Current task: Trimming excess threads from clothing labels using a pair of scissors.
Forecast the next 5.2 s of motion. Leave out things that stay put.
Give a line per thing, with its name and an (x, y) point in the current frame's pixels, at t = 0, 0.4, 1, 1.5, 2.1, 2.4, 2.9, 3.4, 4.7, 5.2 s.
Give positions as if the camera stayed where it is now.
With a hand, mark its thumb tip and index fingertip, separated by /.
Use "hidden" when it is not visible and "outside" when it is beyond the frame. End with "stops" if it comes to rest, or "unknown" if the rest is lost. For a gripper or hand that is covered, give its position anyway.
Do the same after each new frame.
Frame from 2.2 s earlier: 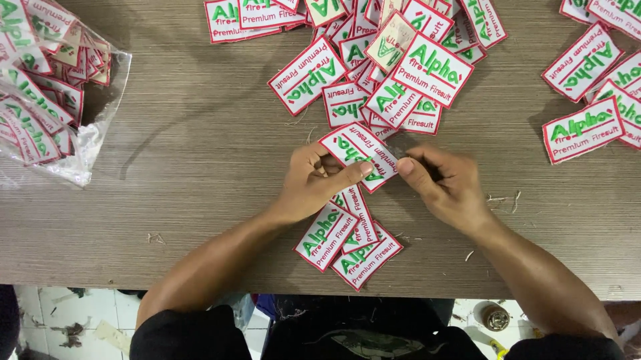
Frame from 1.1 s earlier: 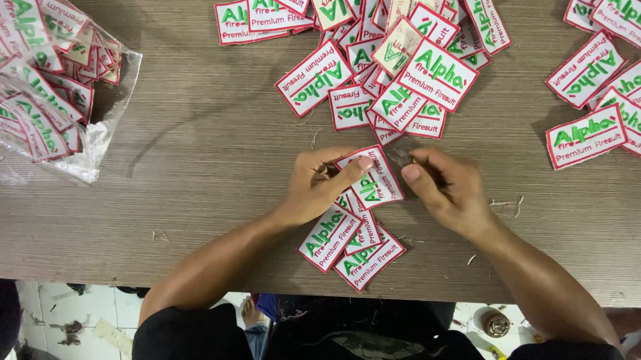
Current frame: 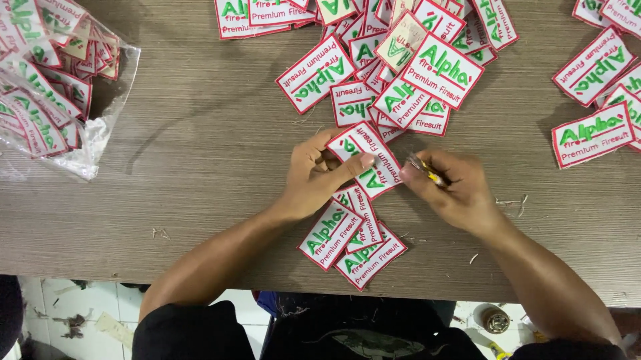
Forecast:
yellow-handled thread snips: (428, 171) (465, 146) (442, 162) (475, 143) (422, 183) (433, 156) (453, 148) (472, 140) (403, 244) (408, 203)
red-bordered Alpha label: (366, 159) (374, 166) (369, 152) (402, 121) (366, 157) (375, 178) (377, 194) (403, 158) (395, 151) (391, 156)
left hand: (370, 161)/(362, 140) (375, 165)/(366, 151) (361, 139)/(357, 136) (327, 120)/(338, 125) (353, 147)/(361, 155) (371, 162)/(375, 163) (382, 176)/(379, 181) (384, 186)/(384, 174) (381, 180)/(384, 155) (384, 187)/(385, 160)
right hand: (406, 173)/(406, 174) (427, 144)/(424, 151) (408, 155)/(412, 163) (446, 133)/(438, 144) (395, 184)/(396, 187) (442, 155)/(419, 165) (412, 167)/(412, 173) (439, 136)/(443, 140) (412, 193)/(396, 198) (413, 192)/(398, 173)

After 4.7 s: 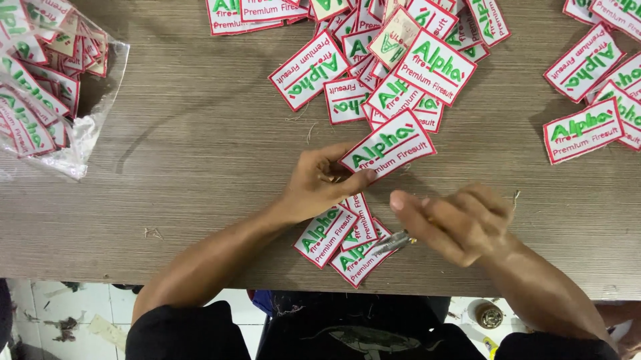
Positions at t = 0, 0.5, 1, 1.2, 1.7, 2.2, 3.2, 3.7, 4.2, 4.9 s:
yellow-handled thread snips: (397, 241) (402, 200) (461, 175) (417, 168) (406, 165) (404, 163) (415, 158) (402, 156) (447, 157) (470, 126)
red-bordered Alpha label: (389, 148) (385, 153) (383, 140) (376, 133) (378, 138) (382, 140) (384, 148) (380, 147) (384, 149) (410, 90)
left hand: (374, 177)/(377, 152) (377, 185)/(378, 157) (371, 173)/(372, 155) (364, 167)/(363, 153) (367, 171)/(368, 152) (370, 176)/(370, 156) (370, 171)/(374, 145) (371, 157)/(371, 146) (367, 160)/(375, 145) (333, 153)/(355, 178)
right hand: (406, 190)/(389, 195) (406, 189)/(392, 170) (432, 165)/(440, 152) (403, 188)/(424, 153) (395, 168)/(416, 159) (389, 168)/(417, 159) (398, 159)/(423, 149) (397, 162)/(414, 160) (412, 166)/(437, 146) (441, 125)/(463, 85)

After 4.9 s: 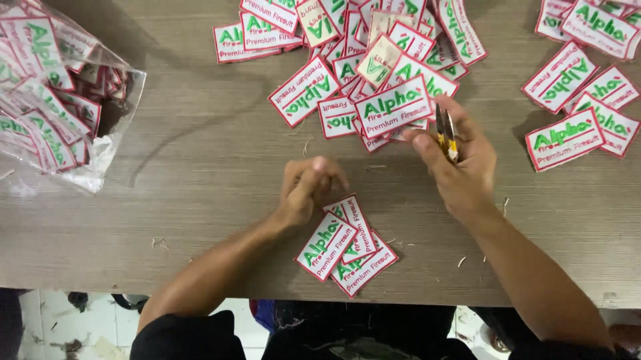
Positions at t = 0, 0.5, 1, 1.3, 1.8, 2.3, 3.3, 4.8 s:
yellow-handled thread snips: (448, 138) (452, 142) (440, 163) (432, 168) (428, 175) (419, 169) (434, 166) (398, 185)
red-bordered Alpha label: (327, 245) (327, 245) (327, 245) (324, 247) (351, 192) (350, 187) (379, 145) (384, 207)
red-bordered Alpha label: (353, 225) (353, 225) (353, 225) (356, 232) (377, 192) (386, 181) (372, 172) (372, 172)
left hand: (321, 163)/(344, 186) (365, 184)/(370, 145) (359, 170)/(365, 157) (364, 247)/(371, 204) (355, 170)/(364, 150) (341, 155)/(339, 131) (333, 145)/(344, 144) (360, 191)/(364, 195)
right hand: (421, 137)/(440, 102) (431, 131)/(413, 135) (415, 145)/(404, 145) (411, 152)/(399, 157) (396, 164)/(390, 156) (388, 158)/(389, 151) (395, 157)/(396, 167) (382, 190)/(385, 183)

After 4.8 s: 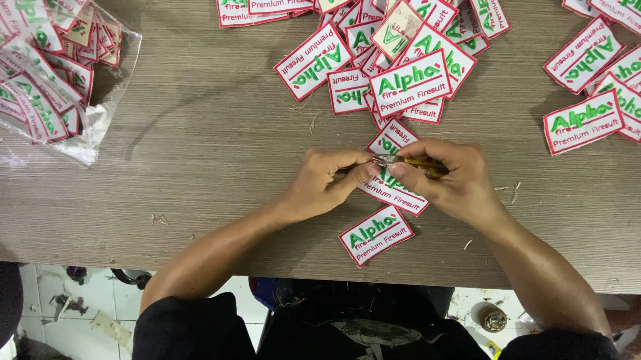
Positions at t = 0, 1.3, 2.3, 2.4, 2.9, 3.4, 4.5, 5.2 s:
yellow-handled thread snips: (413, 163) (441, 148) (414, 163) (424, 152) (393, 149) (390, 151) (414, 153) (401, 155)
red-bordered Alpha label: (394, 187) (394, 151) (378, 191) (379, 187) (382, 180) (381, 181) (383, 173) (380, 180)
left hand: (375, 168)/(378, 173) (355, 135)/(362, 133) (378, 174)/(379, 168) (376, 169)/(379, 157) (378, 154)/(380, 143) (377, 154)/(379, 140) (377, 143)/(377, 135) (377, 152)/(378, 143)
right hand: (395, 168)/(398, 161) (411, 143)/(414, 148) (394, 159)/(397, 156) (403, 150)/(399, 147) (400, 152)/(391, 165) (398, 153)/(392, 163) (400, 155)/(397, 160) (396, 160)/(413, 154)

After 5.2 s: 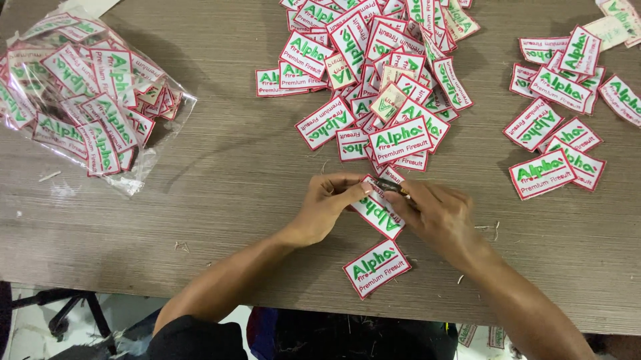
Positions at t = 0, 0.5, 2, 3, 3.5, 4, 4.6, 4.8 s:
yellow-handled thread snips: (395, 189) (388, 187) hidden (410, 193) stops
red-bordered Alpha label: (379, 208) (381, 214) (372, 195) (362, 179) (358, 173) stops
left hand: (375, 186)/(376, 180) (373, 194)/(372, 185) (375, 187)/(375, 185) (363, 172)/(362, 168) (366, 177)/(357, 163) (368, 181)/(357, 168) (368, 181)/(358, 171) (371, 180)/(364, 176)
right hand: (390, 192)/(404, 189) (392, 193)/(401, 191) (412, 176)/(410, 199) (389, 203)/(392, 200) (389, 190)/(389, 193) (394, 189)/(394, 189) (394, 190)/(393, 194) (393, 189)/(393, 194)

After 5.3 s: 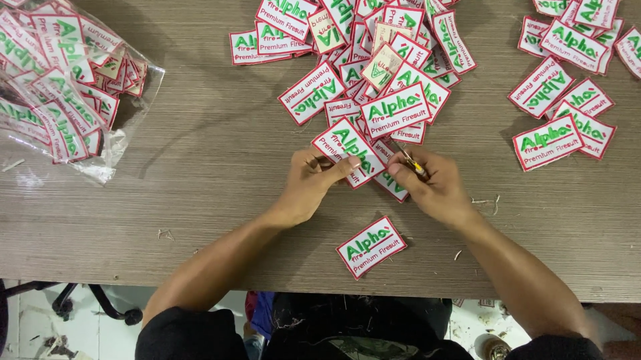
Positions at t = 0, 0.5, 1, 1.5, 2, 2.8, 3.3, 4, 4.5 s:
yellow-handled thread snips: (414, 163) (413, 159) (414, 164) (411, 161) (411, 161) (403, 154) (405, 167) (426, 147) (420, 160)
red-bordered Alpha label: (349, 153) (350, 153) (351, 156) (351, 154) (351, 153) (359, 157) (363, 164) (378, 152) (375, 166)
left hand: (362, 158)/(359, 156) (365, 160)/(362, 156) (363, 163)/(360, 161) (366, 161)/(363, 161) (359, 157)/(357, 165) (369, 159)/(364, 164) (364, 162)/(364, 154) (357, 161)/(364, 148) (375, 170)/(374, 157)
right hand: (392, 167)/(390, 171) (393, 164)/(392, 168) (387, 173)/(388, 169) (387, 170)/(387, 169) (387, 168)/(389, 168) (400, 158)/(390, 158) (383, 172)/(387, 170) (397, 152)/(407, 144) (385, 164)/(395, 146)

